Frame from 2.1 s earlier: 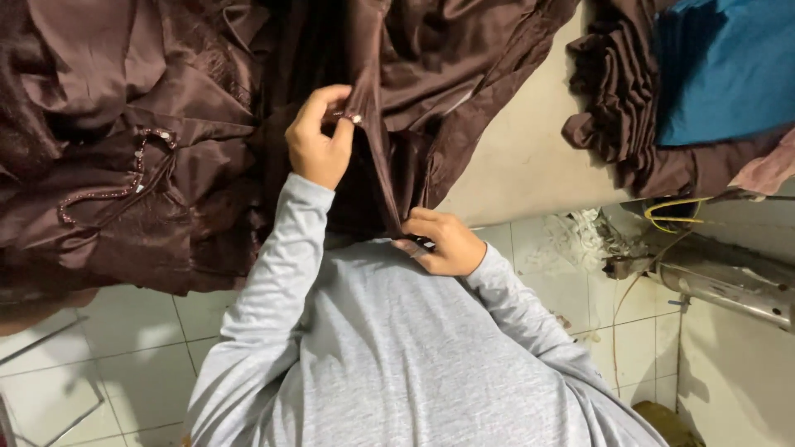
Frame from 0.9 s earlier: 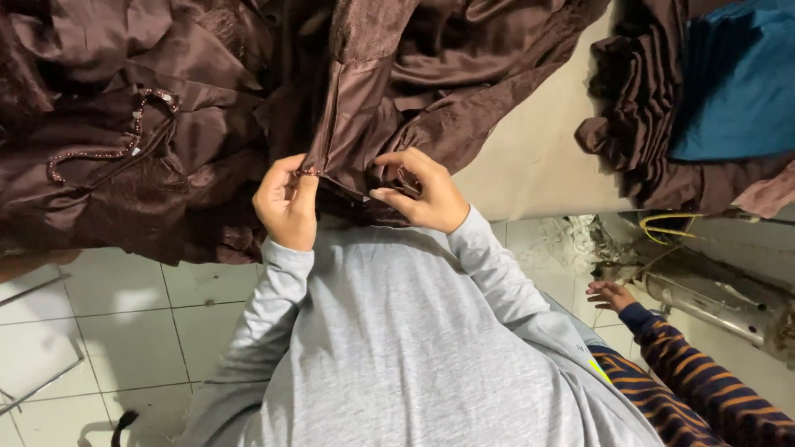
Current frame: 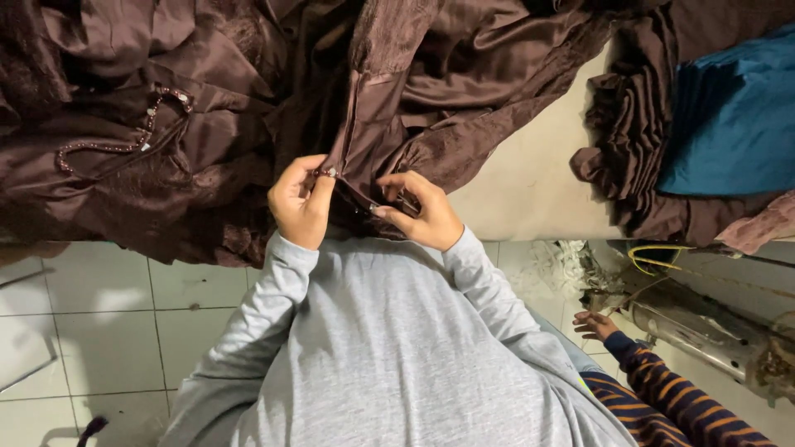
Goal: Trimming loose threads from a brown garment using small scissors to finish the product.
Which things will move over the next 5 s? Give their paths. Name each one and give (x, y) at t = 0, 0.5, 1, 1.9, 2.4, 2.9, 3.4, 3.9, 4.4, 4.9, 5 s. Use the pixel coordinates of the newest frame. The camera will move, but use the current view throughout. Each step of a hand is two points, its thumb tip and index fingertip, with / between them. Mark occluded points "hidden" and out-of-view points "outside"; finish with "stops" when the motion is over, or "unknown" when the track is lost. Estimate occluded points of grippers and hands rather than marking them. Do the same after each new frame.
brown satin garment: (422, 106) (422, 107) (430, 104) (419, 114) (423, 119) (418, 120) (415, 103) (439, 94) (463, 100) (478, 137) (487, 145)
small red-handled thread snips: (404, 202) (398, 207) (399, 211) (413, 212) (429, 213) (481, 178) (471, 169) (488, 175) (497, 213) (509, 257) (496, 259)
left hand: (328, 169)/(329, 160) (334, 168)/(335, 158) (335, 172)/(333, 158) (342, 161)/(334, 135) (353, 163)/(364, 148) (366, 162)/(372, 159) (363, 139)/(376, 136) (416, 165)/(406, 169) (441, 143)/(443, 130) (444, 250)/(440, 234) (458, 243)/(455, 231)
right hand: (376, 210)/(380, 180) (373, 212)/(376, 183) (375, 217)/(375, 196) (388, 215)/(390, 198) (401, 213)/(405, 195) (443, 169)/(448, 152) (424, 163)/(449, 116) (451, 179)/(452, 176) (547, 150)/(531, 113) (478, 259)/(497, 227) (483, 260)/(496, 242)

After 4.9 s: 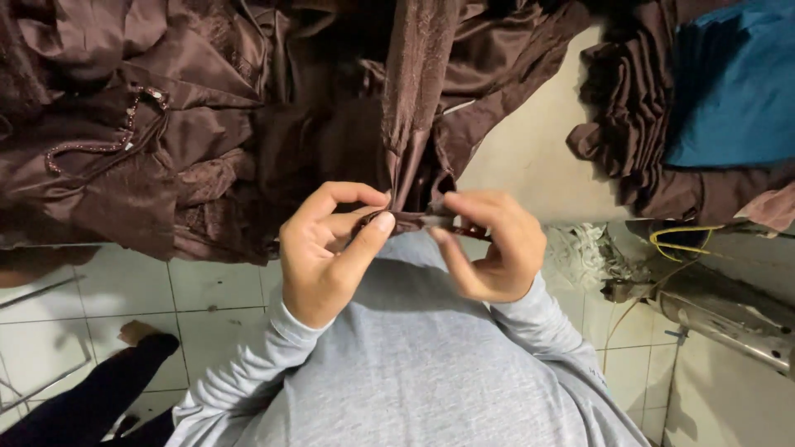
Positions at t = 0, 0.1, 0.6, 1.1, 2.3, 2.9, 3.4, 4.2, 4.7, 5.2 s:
brown satin garment: (410, 99) (416, 106) (437, 101) (435, 101) (418, 103) (393, 111) (407, 109) (420, 123) (416, 124) (415, 115)
small red-handled thread snips: (457, 226) (444, 229) (459, 211) (454, 203) hidden (471, 195) (501, 175) (466, 214) (454, 213) (463, 210)
left hand: (385, 220)/(383, 205) (396, 211)/(395, 200) (418, 202)/(417, 188) (426, 191)/(425, 177) (325, 161)/(323, 144) (319, 141)/(319, 129) (404, 197)/(405, 198) (405, 222)/(426, 207) (408, 220)/(420, 221) (406, 218)/(427, 208)
right hand: (427, 230)/(442, 194) (433, 232)/(440, 209) (457, 207)/(456, 195) (460, 199)/(454, 193) (403, 167)/(413, 147) (471, 173)/(461, 166) (497, 168)/(490, 167) (455, 212)/(466, 191) (443, 212)/(452, 194) (447, 214)/(454, 189)

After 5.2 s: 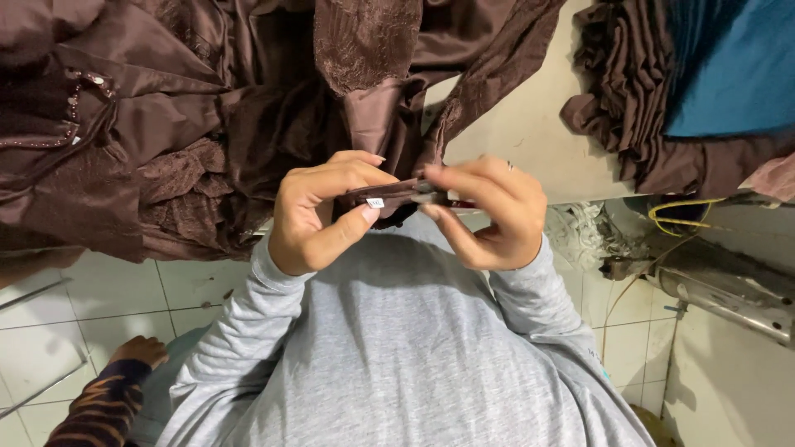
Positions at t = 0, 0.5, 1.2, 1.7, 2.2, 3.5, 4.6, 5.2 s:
brown satin garment: (379, 87) (373, 79) (392, 65) (380, 62) (376, 68) (372, 77) (394, 59) (399, 49)
small red-handled thread snips: (441, 196) (516, 130) (480, 169) (426, 151) (412, 183) hidden (492, 153) (447, 60)
left hand: (375, 208)/(400, 195) (315, 128)/(307, 113) (339, 108)/(343, 99) (326, 116)/(335, 96) (356, 119)/(334, 106) (327, 148)/(329, 126) (356, 181)/(356, 129) (332, 253)/(335, 248)
right hand: (423, 201)/(429, 172) (484, 113)/(485, 113) (480, 128)/(467, 148) (391, 180)/(418, 129) (395, 170)/(385, 160) (384, 133)/(404, 84) (472, 146)/(460, 154) (418, 50)/(422, 44)

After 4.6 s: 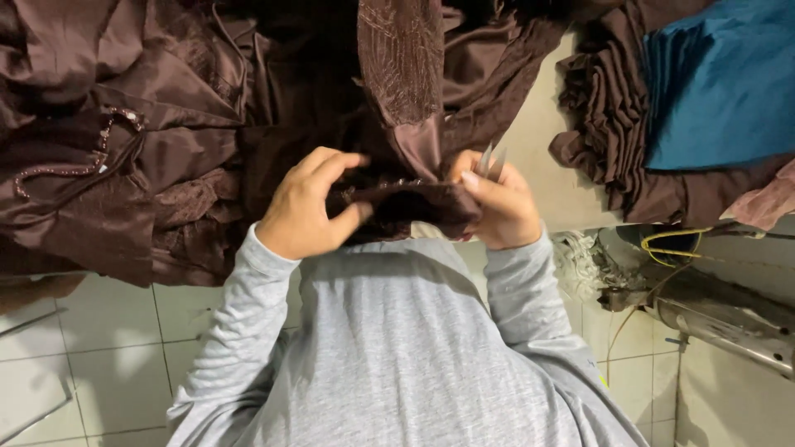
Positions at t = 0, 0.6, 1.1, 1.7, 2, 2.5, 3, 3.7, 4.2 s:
brown satin garment: (397, 99) (401, 91) (380, 126) (395, 97) (398, 86) (382, 102) (386, 109) (385, 116) (379, 122)
small red-handled thread snips: (486, 180) (443, 101) (432, 159) (438, 187) (460, 157) (425, 169) (463, 176) (430, 170) (494, 126)
left hand: (361, 206)/(363, 159) (336, 276)/(338, 271) (240, 316)/(224, 289) (389, 83)/(360, 69) (405, 112)/(391, 105) (386, 135)/(381, 132) (335, 130)/(362, 152) (323, 149)/(359, 157) (322, 183)/(315, 160)
right hand: (468, 174)/(456, 182) (418, 92)/(421, 87) (410, 165)/(413, 163) (422, 170)/(421, 180) (444, 130)/(433, 147) (406, 135)/(396, 136) (453, 149)/(453, 166) (423, 159)/(400, 158) (474, 124)/(481, 129)

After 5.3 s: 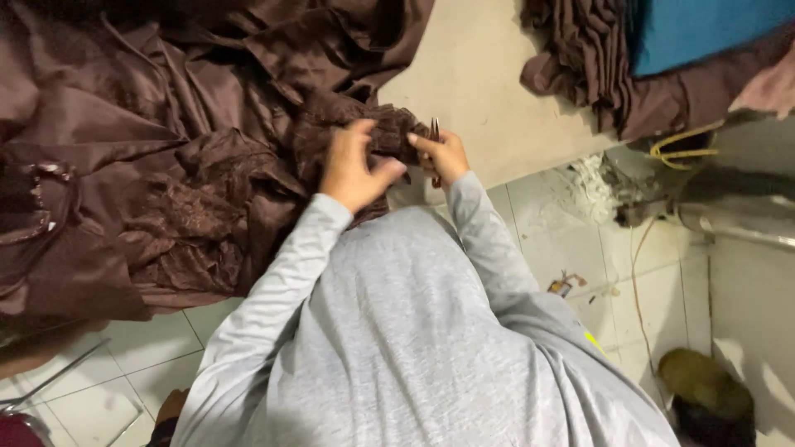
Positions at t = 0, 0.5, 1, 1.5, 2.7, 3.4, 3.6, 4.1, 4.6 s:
brown satin garment: (304, 93) (301, 98) (308, 96) (310, 95) (325, 127) (310, 152) (339, 135) (355, 148) (366, 125)
small red-handled thread snips: (436, 149) (465, 133) (404, 164) (408, 155) hidden hidden hidden (626, 74) (659, 70)
left hand: (398, 168)/(373, 124) (350, 139)/(362, 130) (309, 116)/(328, 127) (332, 109)/(335, 109) (235, 170)/(234, 155) (258, 245)/(249, 235) (324, 231)/(306, 202) (215, 189)/(228, 188) (285, 184)/(211, 141)
right hand: (410, 138)/(419, 144) (437, 115)/(435, 117) (395, 127)/(383, 141) (383, 127)/(383, 147) (584, 9)/outside (440, 131)/(416, 112) (498, 79)/(487, 77) (593, 69)/(612, 76) (627, 76)/(641, 102)

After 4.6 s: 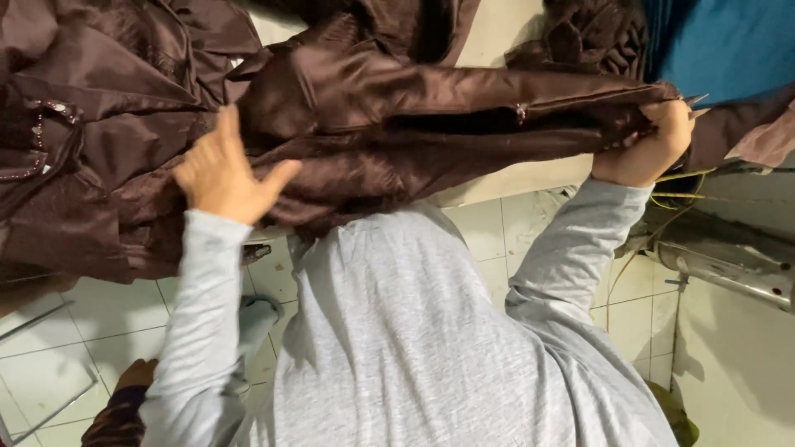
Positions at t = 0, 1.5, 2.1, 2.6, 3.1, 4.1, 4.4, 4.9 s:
brown satin garment: (391, 118) (396, 111) (397, 117) (402, 124) (509, 103) (514, 93) (524, 106) (480, 118)
small red-handled thread snips: (686, 107) (497, 176) (492, 201) (546, 179) (557, 121) (572, 46) hidden hidden
left hand: (304, 163)/(235, 108) (353, 113)/(340, 86) (417, 177)/(415, 191) (396, 155)/(393, 143) (308, 208)/(277, 172) (340, 205)/(313, 159) (354, 153)/(348, 151) (231, 198)/(229, 163)
right hand: (654, 108)/(663, 135) (482, 159)/(476, 168) (461, 208)/(469, 204) (512, 184)/(513, 180) (771, 45)/(770, 62) (562, 41)/(592, 27) (409, 146)/(432, 113) (515, 83)/(502, 77)

